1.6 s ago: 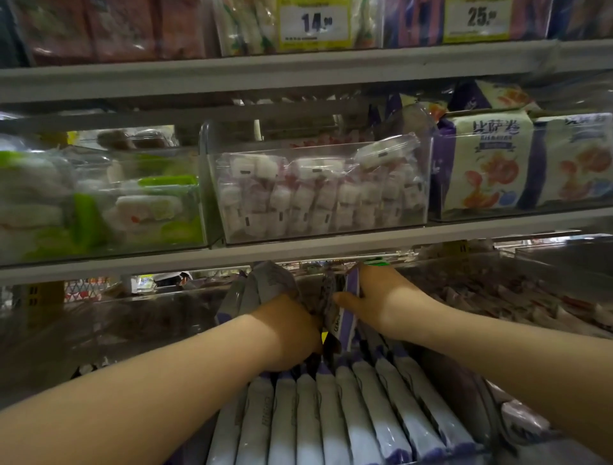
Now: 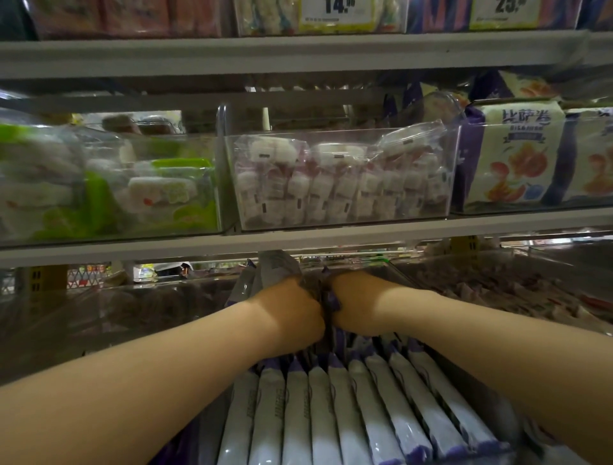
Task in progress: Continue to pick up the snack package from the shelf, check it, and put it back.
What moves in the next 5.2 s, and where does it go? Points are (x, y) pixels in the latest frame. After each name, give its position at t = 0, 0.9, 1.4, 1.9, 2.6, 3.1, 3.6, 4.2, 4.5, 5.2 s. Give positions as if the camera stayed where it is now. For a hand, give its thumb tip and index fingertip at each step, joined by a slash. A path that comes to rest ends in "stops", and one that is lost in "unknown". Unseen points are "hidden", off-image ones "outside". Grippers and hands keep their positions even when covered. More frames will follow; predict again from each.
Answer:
purple and white seaweed roll packet: (332, 312) (322, 336) hidden hidden hidden hidden hidden hidden hidden hidden
purple and white seaweed roll packet: hidden hidden hidden hidden hidden hidden (376, 314) (418, 319) outside outside
left hand: (309, 315)/(305, 307) (296, 307)/(326, 292) (294, 305)/(340, 288) (312, 309)/(331, 302) (359, 316)/(363, 279) (348, 309)/(335, 303) (344, 321)/(330, 309) (356, 291)/(398, 333) (384, 456)/(382, 420) outside
right hand: (328, 310)/(325, 308) (329, 338)/(316, 327) (337, 329)/(328, 329) (339, 323)/(332, 297) (368, 320)/(358, 319) (375, 350)/(362, 348) (380, 278)/(372, 278) (504, 345)/(503, 350) outside outside

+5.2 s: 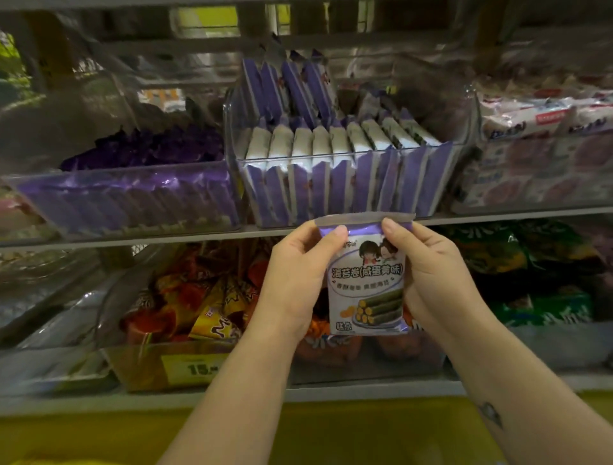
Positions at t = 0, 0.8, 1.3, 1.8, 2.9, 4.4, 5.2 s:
purple and white seaweed roll packet: (367, 275) (354, 293) (391, 236) (397, 221) (332, 215) (349, 231) (343, 241)
left hand: (344, 229)/(360, 223) (308, 224)/(339, 233) (356, 298)/(357, 238) (356, 282)/(360, 213) (335, 233)/(322, 202) (362, 266)/(313, 185) (307, 229)/(298, 202)
right hand: (384, 224)/(365, 226) (363, 288)/(336, 293) (411, 228)/(368, 234) (426, 211)/(384, 215) (342, 265)/(354, 205) (359, 248)/(362, 217) (358, 265)/(351, 227)

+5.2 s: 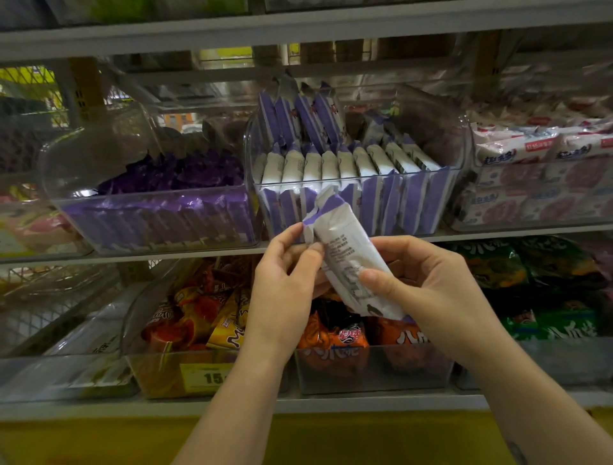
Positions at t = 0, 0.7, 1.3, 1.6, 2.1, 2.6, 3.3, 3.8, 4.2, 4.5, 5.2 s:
purple and white seaweed roll packet: (351, 257) (363, 162) (350, 93) (354, 102) (359, 92) (365, 106) (351, 125) hidden hidden hidden hidden
left hand: (317, 246)/(309, 221) (367, 218)/(358, 118) (349, 112)/(367, 88) (352, 117)/(366, 100) (368, 103)/(364, 84) (353, 129)/(365, 128) (329, 139)/(349, 142) (337, 125)/(352, 125) (321, 121)/(338, 98) (328, 105)/(332, 93) (361, 123)/(382, 113)
right hand: (364, 279)/(357, 245) (402, 155)/(404, 118) (384, 122)/(384, 115) (374, 131)/(375, 124) (351, 117)/(344, 88) (353, 107)/(352, 100) (343, 134)/(348, 132) (346, 142)/(342, 147) (357, 126)/(360, 124) (363, 126)/(352, 128) (375, 142)/(387, 135)

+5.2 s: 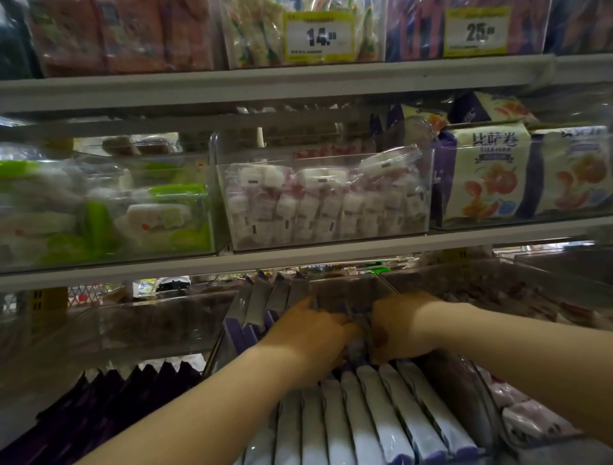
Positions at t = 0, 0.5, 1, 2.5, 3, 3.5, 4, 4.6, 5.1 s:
purple and white seaweed roll packet: hidden hidden (379, 309) outside outside outside outside outside outside
left hand: (344, 336)/(366, 320) (341, 337)/(362, 317) (339, 343)/(356, 326) outside outside outside outside outside outside
right hand: (364, 358)/(376, 342) (358, 324)/(364, 317) (392, 266)/(390, 274) outside outside outside outside outside outside

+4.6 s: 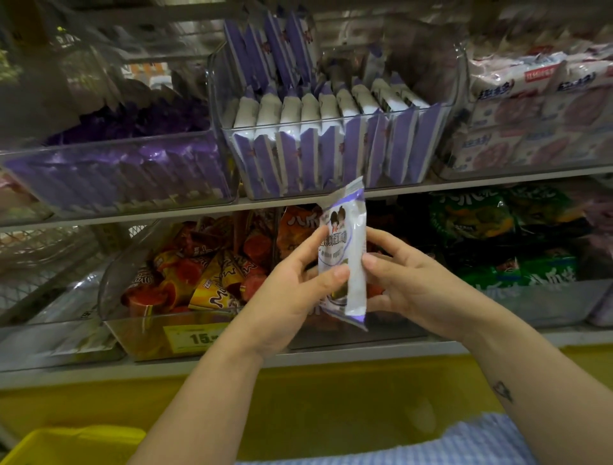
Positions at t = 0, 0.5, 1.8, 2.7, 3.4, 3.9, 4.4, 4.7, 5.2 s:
purple and white seaweed roll packet: (345, 254) (354, 272) (319, 244) (346, 254) (332, 261) (338, 258) (358, 142) outside (355, 21)
left hand: (351, 272)/(337, 224) (346, 286)/(357, 250) (288, 250)/(287, 226) (352, 284)/(315, 226) (313, 262)/(317, 249) (320, 249)/(324, 240) (362, 154)/(318, 108) (358, 45)/outside (355, 12)/outside
right hand: (357, 259)/(342, 229) (352, 297)/(350, 239) (382, 246)/(379, 248) (346, 257)/(332, 249) (338, 272)/(320, 255) (350, 270)/(325, 252) (361, 230)/(368, 104) (353, 56)/(369, 0) (391, 42)/(379, 33)

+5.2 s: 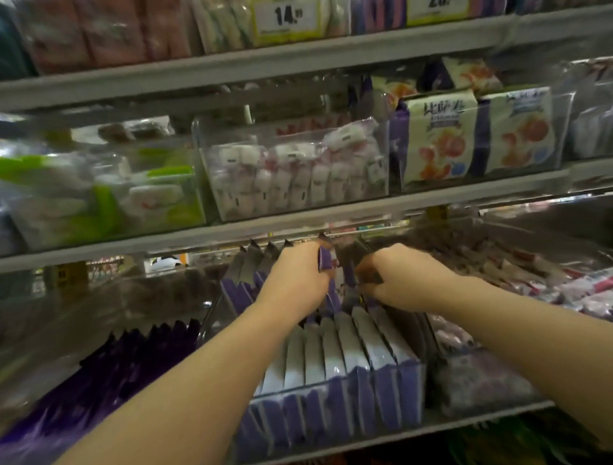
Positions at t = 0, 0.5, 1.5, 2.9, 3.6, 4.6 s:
purple and white seaweed roll packet: hidden hidden hidden hidden (363, 266) outside
left hand: (326, 267)/(328, 253) (333, 268)/(339, 262) (312, 300)/(322, 299) (364, 297)/(375, 297) (352, 232)/(356, 238) outside/(277, 448)
right hand: (360, 284)/(350, 272) (350, 283)/(351, 283) (348, 290)/(349, 283) (373, 260)/(363, 257) (370, 261)/(364, 262) outside/(349, 408)

